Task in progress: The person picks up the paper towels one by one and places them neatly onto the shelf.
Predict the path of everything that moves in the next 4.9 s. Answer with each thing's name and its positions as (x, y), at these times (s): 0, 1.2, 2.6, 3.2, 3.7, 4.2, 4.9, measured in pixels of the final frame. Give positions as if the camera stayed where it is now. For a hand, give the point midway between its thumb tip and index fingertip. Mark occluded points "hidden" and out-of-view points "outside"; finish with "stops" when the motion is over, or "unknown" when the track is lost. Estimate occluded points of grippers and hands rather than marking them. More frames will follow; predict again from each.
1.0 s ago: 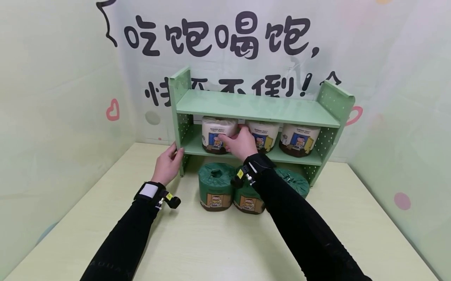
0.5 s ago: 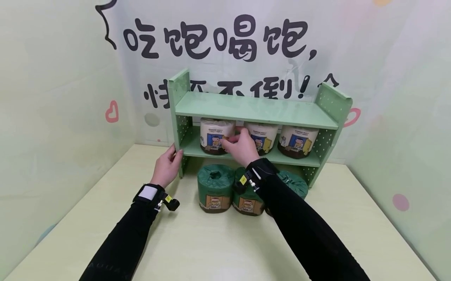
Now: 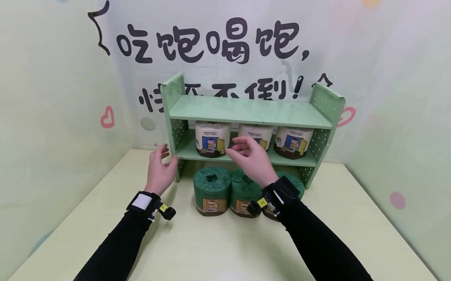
green wrapped paper roll: (211, 191) (211, 191) (212, 191) (212, 192) (211, 192) (203, 183) (219, 167)
left hand: (167, 149) (197, 167) (202, 182) (201, 184) (201, 185) (193, 177) (207, 158)
right hand: (226, 144) (323, 133) (308, 156) stops

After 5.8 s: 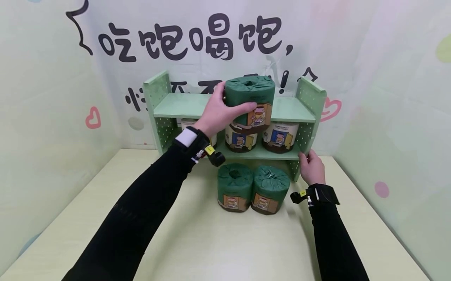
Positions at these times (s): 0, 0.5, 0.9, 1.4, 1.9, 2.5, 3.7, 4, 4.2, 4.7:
green wrapped paper roll: (250, 104) (258, 97) (265, 93) (279, 91) stops
left hand: (237, 94) (244, 88) (247, 87) (258, 88) (259, 89) (235, 104) (219, 168) (220, 178) (221, 181) (222, 185)

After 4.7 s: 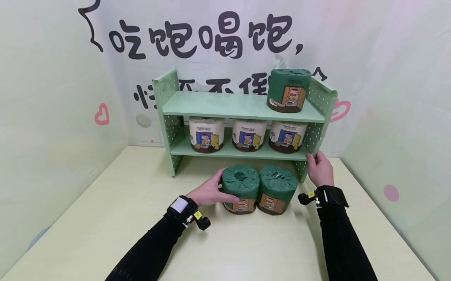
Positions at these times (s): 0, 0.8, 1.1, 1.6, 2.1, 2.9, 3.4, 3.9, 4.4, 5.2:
green wrapped paper roll: (240, 190) (238, 189) (238, 188) (237, 182) (237, 170) (240, 109) (242, 101) (243, 94) (245, 90) (246, 89)
left hand: (229, 184) (228, 181) (227, 180) (225, 172) (224, 160) (226, 97) (229, 90) (227, 86) stops

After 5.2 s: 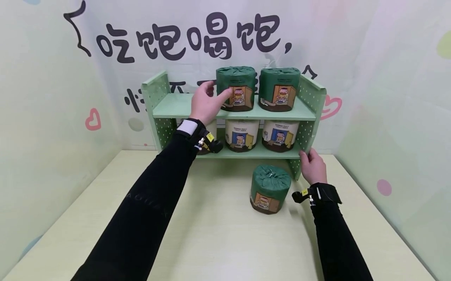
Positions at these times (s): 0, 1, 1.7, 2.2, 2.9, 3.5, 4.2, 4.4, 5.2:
green wrapped paper roll: (270, 189) (270, 189) (270, 189) (270, 189) (269, 191) (263, 192) (262, 193) (261, 192) (249, 177)
left hand: (216, 85) (224, 121) (234, 154) (249, 174) (254, 184) (253, 185) (251, 184) (251, 182) (235, 164)

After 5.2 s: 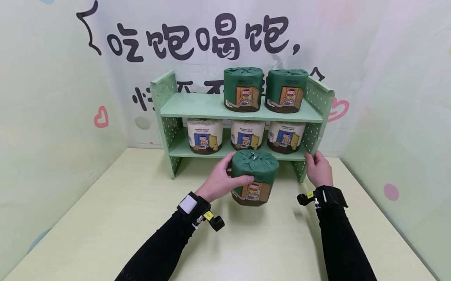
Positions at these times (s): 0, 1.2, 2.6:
green wrapped paper roll: (254, 178) (206, 109) (196, 90)
left hand: (241, 164) (190, 97) (180, 81)

